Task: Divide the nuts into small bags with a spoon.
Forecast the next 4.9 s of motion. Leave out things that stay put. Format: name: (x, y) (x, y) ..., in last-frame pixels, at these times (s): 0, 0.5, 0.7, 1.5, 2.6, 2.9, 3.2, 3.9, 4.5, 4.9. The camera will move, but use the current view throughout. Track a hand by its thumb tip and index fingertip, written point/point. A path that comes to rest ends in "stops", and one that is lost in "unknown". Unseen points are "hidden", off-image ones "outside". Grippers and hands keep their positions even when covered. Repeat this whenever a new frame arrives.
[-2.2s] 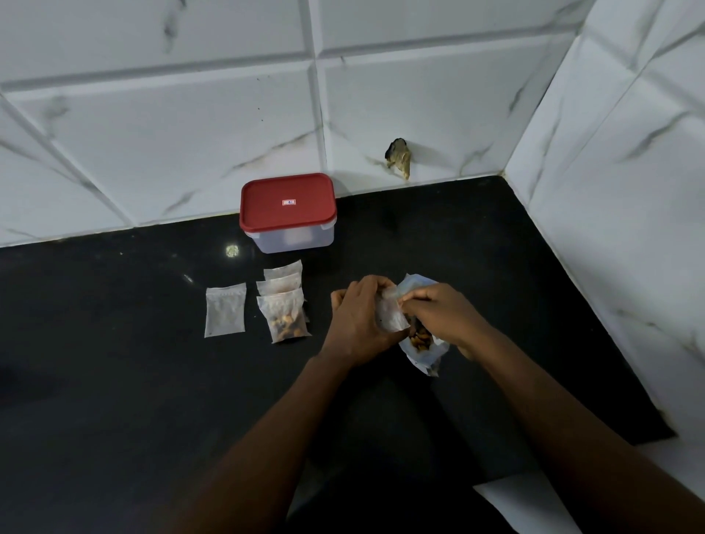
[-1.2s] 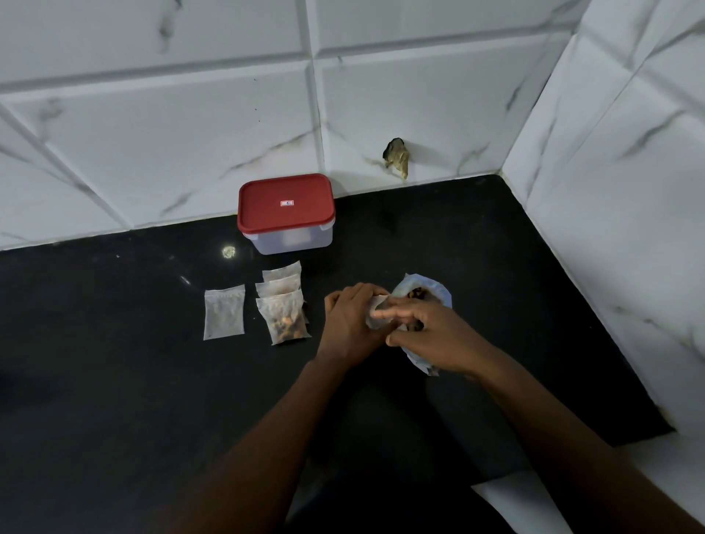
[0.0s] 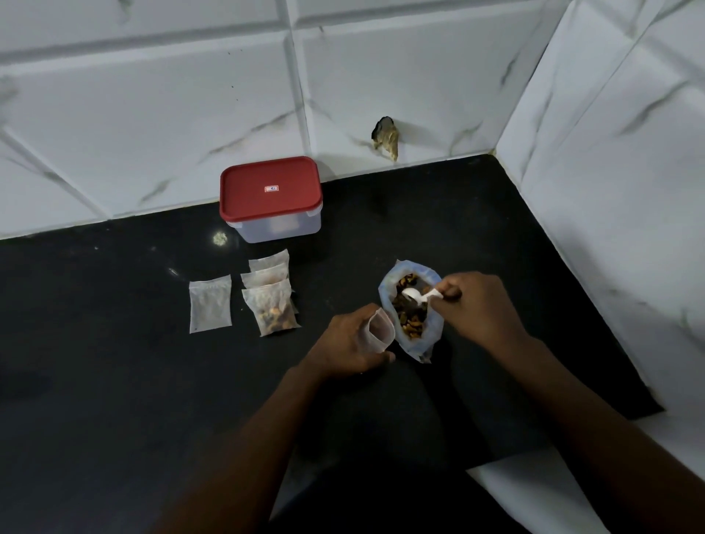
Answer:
white plastic measuring spoon: (422, 296) (426, 317) (427, 318) (416, 307) (432, 285) (415, 292) (423, 283) (424, 299) (422, 310) (425, 307)
left hand: (394, 353)/(391, 317) (394, 352)/(394, 321) (392, 349)/(392, 324) (392, 347)/(394, 326) (388, 339)/(383, 314) (384, 344)/(380, 320) (388, 347)/(381, 321) (392, 346)/(383, 320) (395, 350)/(390, 319) (396, 351)/(398, 315)
right hand: (431, 301)/(430, 296) (439, 312)/(435, 309) (438, 314)/(433, 311) (428, 304)/(416, 301) (452, 279)/(436, 280) (427, 297)/(414, 287) (436, 286)/(422, 279) (438, 291)/(426, 294) (445, 313)/(430, 310) (449, 313)/(436, 312)

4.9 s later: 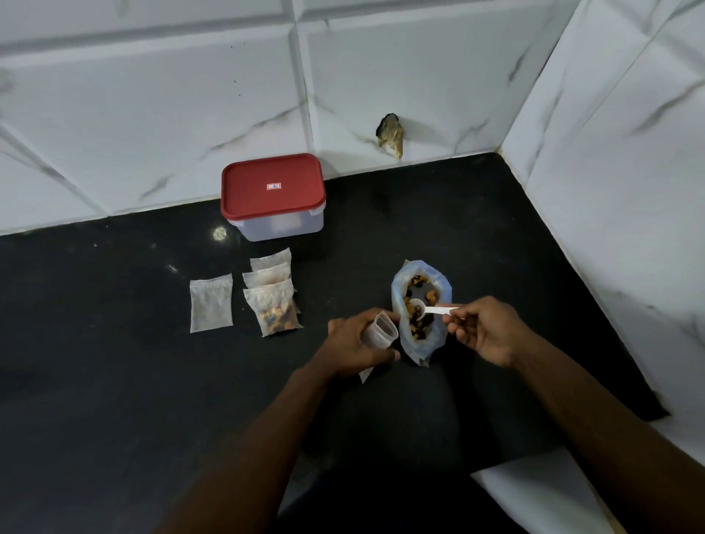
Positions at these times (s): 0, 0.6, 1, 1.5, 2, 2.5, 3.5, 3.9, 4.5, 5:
white plastic measuring spoon: (430, 309) (424, 306) (424, 307) (433, 303) (403, 308) (399, 316) (424, 295) (428, 290) (420, 301) (422, 298)
small clear zip bag: (379, 335) (378, 336) (377, 338) (371, 329) (379, 318) (381, 312) (380, 310) (373, 311) (378, 315) (365, 319)
left hand: (400, 354)/(402, 317) (395, 356)/(400, 316) (399, 358)/(403, 316) (389, 346)/(385, 316) (397, 332)/(391, 310) (398, 327)/(393, 305) (396, 323)/(392, 300) (386, 325)/(386, 288) (387, 331)/(387, 284) (377, 338)/(377, 289)
right hand: (454, 315)/(441, 314) (445, 314)/(432, 311) (448, 314)/(434, 313) (462, 315)/(451, 312) (434, 305)/(417, 299) (417, 321)/(403, 311) (456, 300)/(444, 297) (436, 301)/(434, 294) (430, 305)/(423, 304) (432, 299)/(426, 300)

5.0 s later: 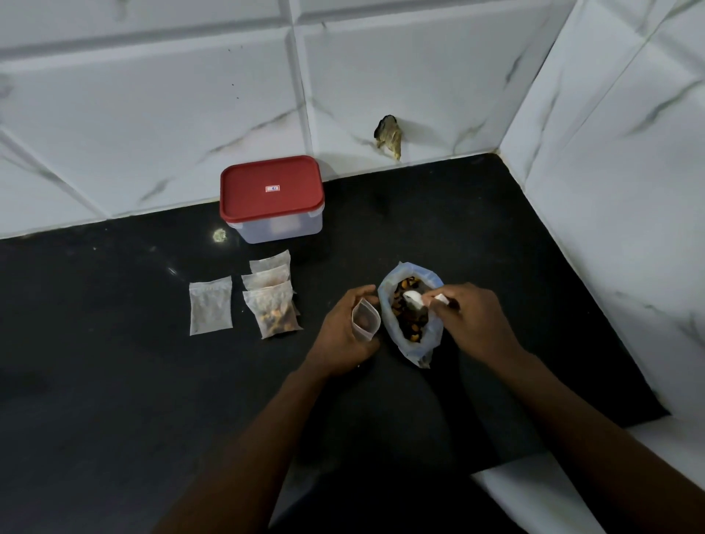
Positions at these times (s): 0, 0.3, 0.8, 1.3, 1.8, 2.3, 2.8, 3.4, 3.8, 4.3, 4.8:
white plastic measuring spoon: (421, 299) (425, 305) (416, 308) (417, 310) (426, 306) (398, 307) (390, 322) (413, 312) (429, 303) (419, 315) (418, 321)
small clear zip bag: (365, 320) (368, 324) (374, 326) (379, 330) (369, 325) (372, 323) (375, 324) (377, 322) (372, 327) (382, 328) (383, 329)
left hand: (377, 339)/(376, 290) (377, 346)/(375, 308) (380, 351)/(378, 313) (389, 356)/(383, 313) (381, 346)/(382, 309) (397, 339)/(385, 308) (395, 337)/(386, 314) (396, 337)/(388, 313) (390, 348)/(383, 316) (396, 343)/(384, 323) (399, 341)/(389, 327)
right hand: (432, 300)/(425, 301) (428, 303)/(424, 305) (428, 304)/(421, 302) (434, 307)/(424, 309) (451, 310)/(437, 308) (431, 305)/(413, 304) (407, 334)/(397, 321) (441, 317)/(430, 311) (438, 308)/(430, 301) (423, 312)/(420, 318) (431, 317)/(423, 318)

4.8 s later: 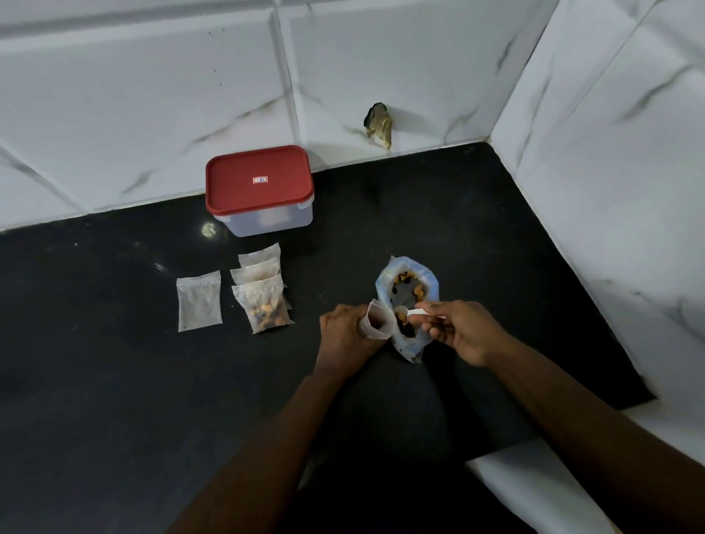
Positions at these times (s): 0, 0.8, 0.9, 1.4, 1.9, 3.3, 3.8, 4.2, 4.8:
white plastic measuring spoon: (411, 313) (408, 308) (405, 306) (421, 294) (381, 314) (407, 282) (398, 283) (406, 300) (403, 304)
small clear zip bag: (376, 322) (372, 325) (372, 326) (359, 319) (362, 318) (367, 317) (364, 318) (361, 320) (358, 317)
left hand: (391, 333)/(382, 319) (390, 339)/(386, 325) (386, 340)/(383, 327) (382, 335)/(371, 316) (380, 330)/(372, 313) (379, 333)/(381, 284) (376, 332)/(377, 282) (375, 333)/(369, 283) (369, 334)/(368, 288)
right hand: (424, 308)/(416, 310) (422, 307)/(413, 306) (420, 306)/(411, 305) (443, 299)/(429, 295) (400, 315)/(387, 309) (409, 296)/(404, 285) (410, 298)/(400, 290) (406, 297)/(405, 300) (405, 309)/(399, 312)

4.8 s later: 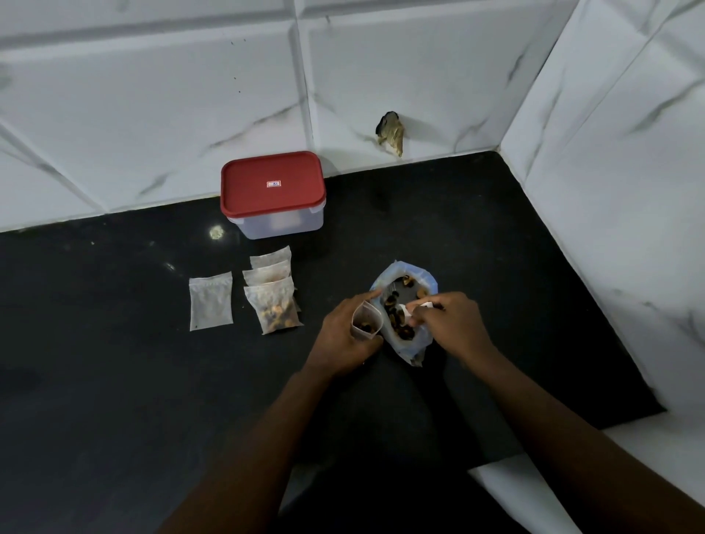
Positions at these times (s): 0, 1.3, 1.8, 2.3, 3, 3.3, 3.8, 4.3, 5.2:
white plastic measuring spoon: (412, 308) (414, 315) (415, 311) (384, 333) (393, 323) (420, 307) (417, 318) (421, 317) (427, 314)
small clear zip bag: (367, 320) (371, 325) (362, 329) (368, 335) (368, 330) (367, 329) (363, 335) (345, 346) (280, 348)
left hand: (378, 337)/(378, 292) (382, 342)/(382, 295) (390, 345)/(373, 300) (383, 349)/(379, 330) (380, 346)/(380, 320) (378, 350)/(376, 317) (357, 341)/(360, 316) (344, 339)/(343, 335) (266, 337)/(275, 334)
right hand: (414, 314)/(408, 317) (428, 313)/(416, 311) (436, 311)/(421, 307) (397, 345)/(383, 335) (408, 338)/(396, 325) (435, 318)/(425, 307) (398, 329)/(398, 309) (366, 340)/(363, 327) (295, 329)/(298, 324)

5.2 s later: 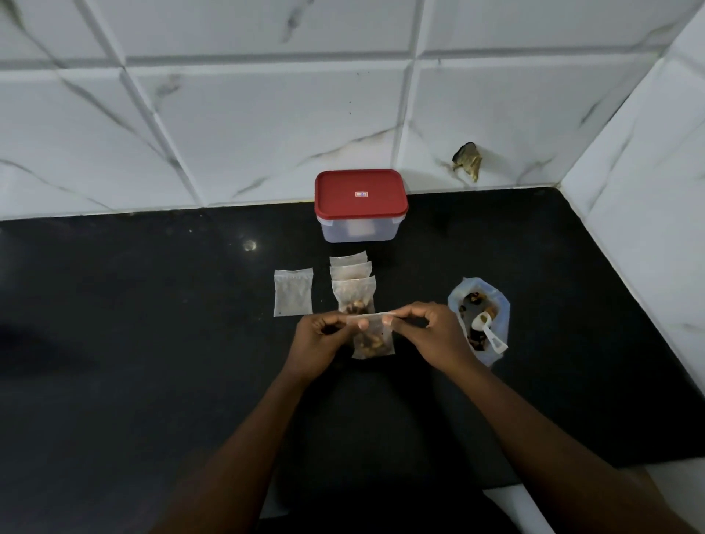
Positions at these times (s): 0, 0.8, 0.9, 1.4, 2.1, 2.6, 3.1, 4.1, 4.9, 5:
small clear zip bag: (372, 336) (358, 319) stops
small clear zip bag: (293, 292) (293, 292) (293, 292) (293, 292) (293, 287) (293, 284) (314, 264) (455, 293) (471, 308) (471, 311)
left hand: (361, 324)/(364, 324) (344, 305)/(345, 305) (342, 303)/(344, 302) (314, 301)/(314, 296) (312, 290)/(274, 278) (312, 290)/(277, 271) (336, 278)/(304, 238) (469, 313)/(465, 262) (481, 328)/(481, 274) (481, 328)/(481, 279)
right hand: (386, 321)/(387, 317) (371, 299)/(370, 298) (370, 299)/(370, 297) (361, 298)/(360, 288) (303, 273)/(299, 261) (300, 267)/(297, 268) (323, 244)/(320, 248) (471, 288)/(470, 283) (484, 300)/(476, 303) (485, 300)/(476, 305)

